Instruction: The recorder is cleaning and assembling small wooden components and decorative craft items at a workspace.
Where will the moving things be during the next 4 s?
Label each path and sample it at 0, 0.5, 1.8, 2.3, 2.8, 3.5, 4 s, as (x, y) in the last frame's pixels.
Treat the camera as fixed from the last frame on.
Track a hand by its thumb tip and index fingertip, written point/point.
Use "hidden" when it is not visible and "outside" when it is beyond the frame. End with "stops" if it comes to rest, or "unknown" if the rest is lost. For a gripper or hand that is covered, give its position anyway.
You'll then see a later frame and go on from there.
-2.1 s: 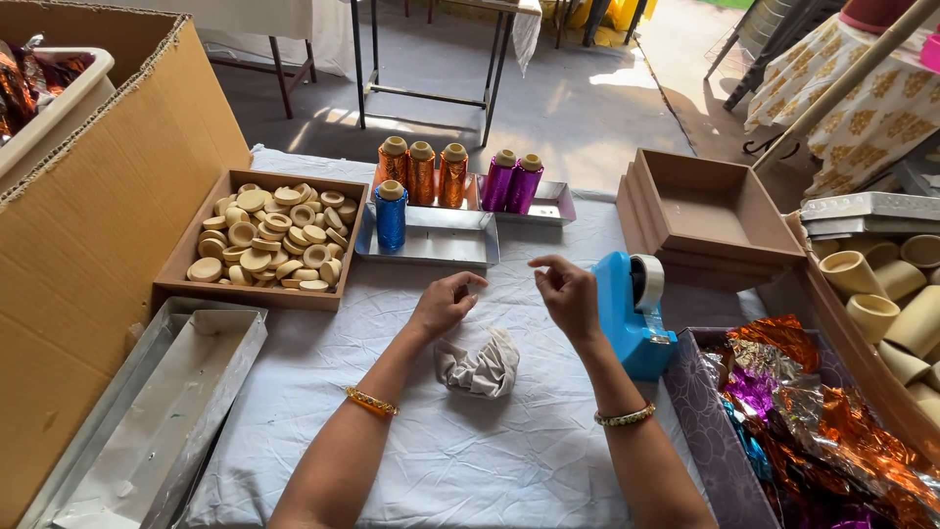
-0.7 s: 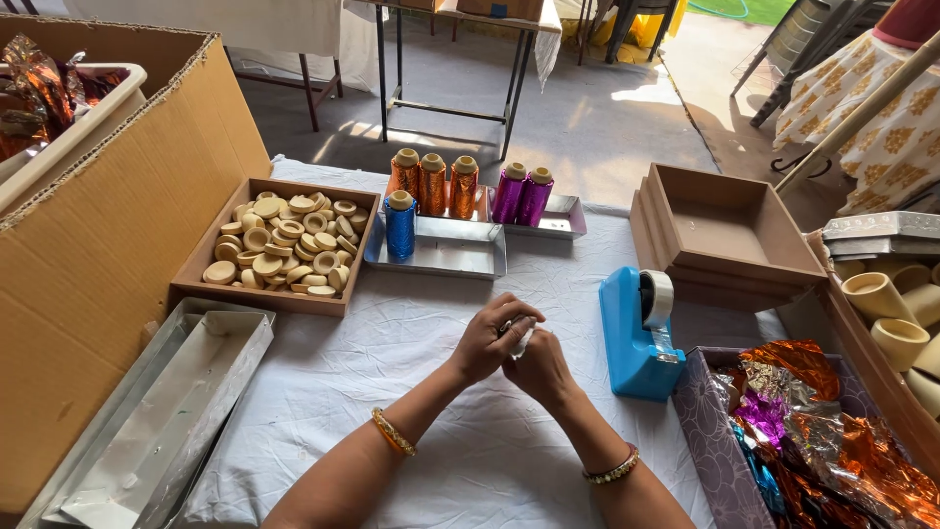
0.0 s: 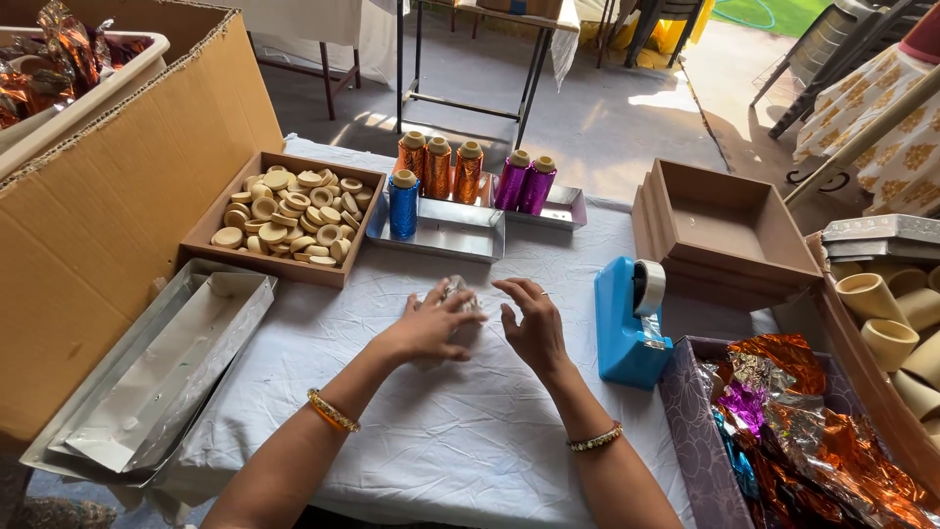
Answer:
white cleaning cloth: (457, 301) (317, 324) (337, 332) (337, 332) (360, 321) (480, 245) (468, 254)
plain wooden tube: (927, 354) (927, 354) (933, 330) outside (774, 301) (469, 272) (477, 287)
left hand: (468, 346)/(481, 311) (404, 335)/(398, 289) (499, 348)/(514, 328) (483, 347)/(501, 320) (350, 336)/(368, 320) (433, 243)/(459, 240) (466, 262)/(467, 253)
right hand: (505, 304)/(496, 280) (495, 311)/(487, 305) (901, 335)/outside outside unknown

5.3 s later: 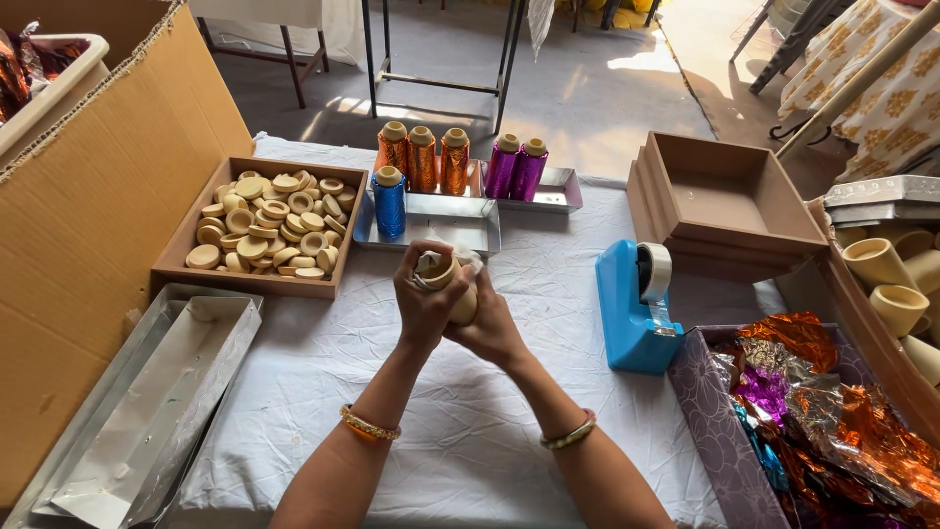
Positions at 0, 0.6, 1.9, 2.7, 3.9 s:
white cleaning cloth: (464, 262) (440, 252) (385, 255) (393, 258) hidden
plain wooden tube: (448, 285) (473, 288) (435, 296) (441, 302) (490, 266)
left hand: (473, 280)/(458, 261) (462, 255)/(444, 223) (397, 233)/(400, 226) (408, 237)/(414, 233) (461, 266)/(486, 268)
right hand: (444, 335)/(458, 276) (472, 298)/(477, 269) (428, 322)/(437, 276) (451, 301)/(434, 279) (478, 292)/(506, 237)

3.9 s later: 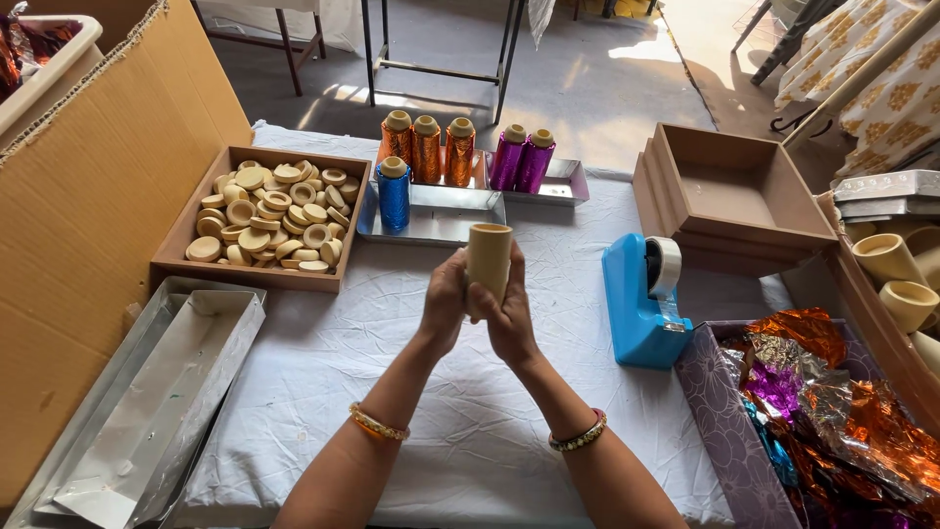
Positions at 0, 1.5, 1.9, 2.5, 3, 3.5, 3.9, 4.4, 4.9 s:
white cleaning cloth: hidden (448, 300) (443, 262) (487, 269) (481, 272) (487, 280) (473, 332) (483, 282) (472, 339)
plain wooden tube: (488, 264) (480, 285) (501, 284) (500, 296) (495, 292) (497, 301) (498, 302) (499, 303) (493, 290)
left hand: (458, 264)/(483, 266) (482, 334)/(490, 281) (458, 264)/(444, 261) (496, 283)/(490, 277) (484, 285)/(488, 283) (488, 296)/(488, 296) (485, 292)/(485, 289) (489, 299)/(491, 299) (490, 299)/(496, 298)
right hand: (475, 290)/(503, 236) (483, 304)/(496, 277) (478, 295)/(492, 256) (485, 286)/(495, 259) (494, 282)/(489, 265) (492, 291)/(488, 272) (491, 281)/(487, 268) stops

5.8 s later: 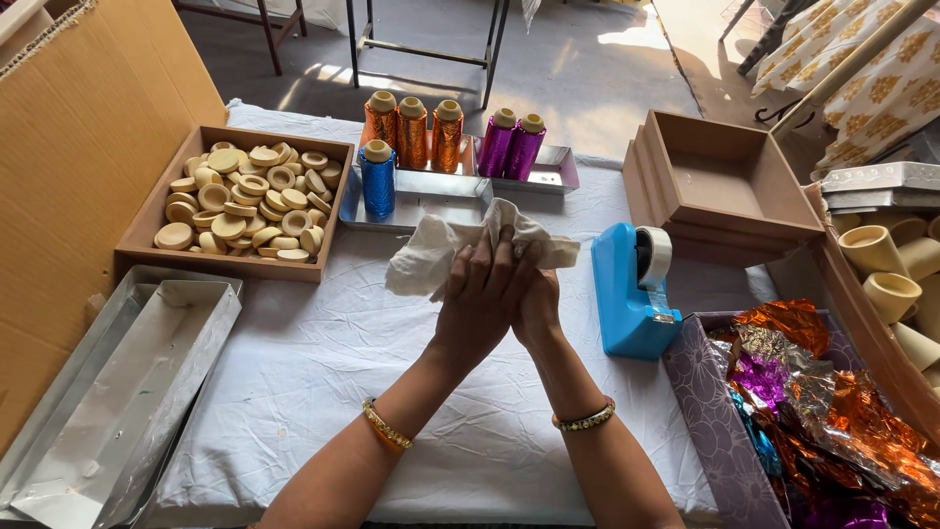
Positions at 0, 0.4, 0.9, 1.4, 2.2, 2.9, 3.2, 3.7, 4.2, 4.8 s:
white cleaning cloth: (458, 250) (489, 216) (471, 280) (456, 227) (492, 252) (488, 256) (483, 250) (440, 263) (442, 278) (442, 281)
plain wooden tube: (488, 264) (487, 258) (534, 241) (504, 240) (536, 238) (533, 231) (526, 241) (479, 264) (534, 238) (535, 246)
left hand: (515, 277)/(529, 240) (489, 293)/(483, 226) (465, 249)/(483, 253) (474, 250)/(469, 224) (498, 272)/(502, 240) (509, 277)/(526, 244) (492, 266)/(500, 233) (445, 250)/(458, 242) (436, 235)/(450, 250) (440, 300)/(453, 270)
right hand: (526, 251)/(512, 232) (498, 253)/(495, 238) (569, 232)/(540, 218) (509, 252)/(541, 232) (545, 238)/(520, 231) (540, 247)/(524, 231) (531, 246)/(509, 232) (455, 283)/(497, 240) (507, 246)/(547, 212) (459, 290)/(472, 236)

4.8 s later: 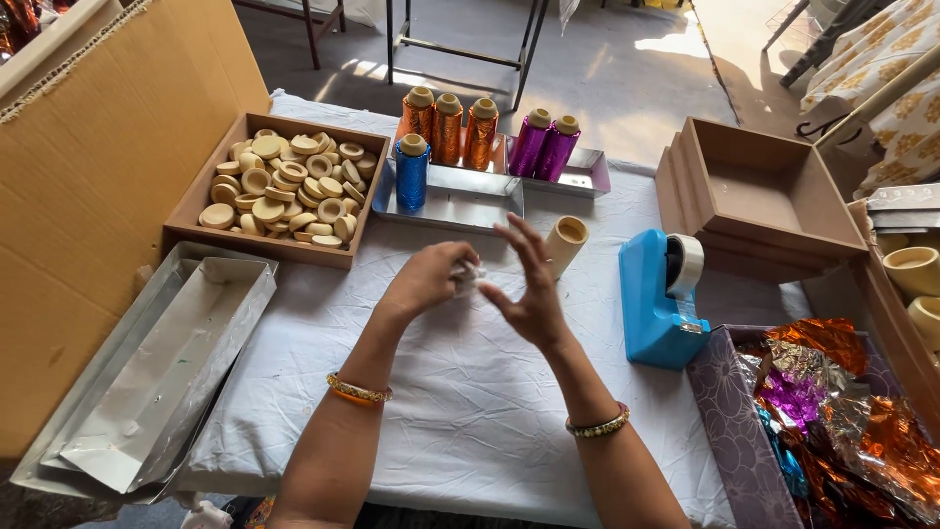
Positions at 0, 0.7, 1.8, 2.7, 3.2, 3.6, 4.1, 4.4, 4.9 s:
white cleaning cloth: (466, 275) (463, 295) (459, 276) (508, 264) (492, 272) (499, 267) (497, 260) (496, 256) (496, 267)
round wooden cap: hidden hidden (364, 170) (488, 263) hidden hidden hidden (495, 292) hidden
left hand: (463, 293)/(477, 264) (323, 175)/(327, 162) (365, 178)/(352, 155) (485, 252)/(495, 255) (473, 259)/(498, 248) (483, 262)/(508, 248) (442, 241)/(484, 226) (480, 257)/(502, 241) (462, 251)/(492, 234)
right hand: (483, 284)/(500, 230) (468, 323)/(448, 273) (464, 302)/(447, 280) (508, 258)/(504, 227) (497, 265)/(487, 230) (500, 259)/(496, 229) (458, 289)/(447, 268) (500, 259)/(493, 237) (475, 275)/(464, 246)

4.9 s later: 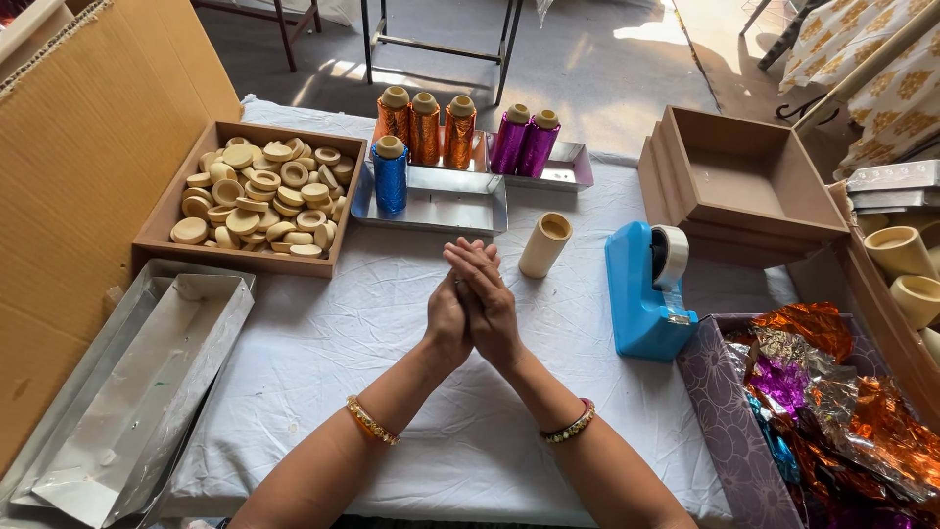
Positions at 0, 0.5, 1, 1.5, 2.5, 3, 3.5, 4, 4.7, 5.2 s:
white cleaning cloth: (480, 274) (481, 285) (496, 275) (510, 265) (466, 277) (469, 267) (458, 278) (492, 273) (477, 293) (471, 298)
round wooden cap: hidden hidden hidden (463, 267) (449, 272) (441, 274) (451, 266) (450, 274) hidden hidden
left hand: (446, 259)/(476, 239) (462, 271)/(479, 245) (463, 263)/(477, 237) (460, 263)/(476, 247) (447, 250)/(467, 226) (429, 241)/(456, 231) (437, 247)/(467, 245) (443, 247)/(471, 244) (459, 254)/(483, 246) (456, 256)/(480, 244)
right hand: (460, 283)/(446, 255) (478, 274)/(470, 240) (473, 275)/(469, 243) (510, 256)/(523, 233) (462, 292)/(466, 268) (481, 279)/(488, 260) (456, 293)/(451, 276) (474, 274)/(482, 267) (462, 296)/(462, 286) (459, 298)/(451, 281)

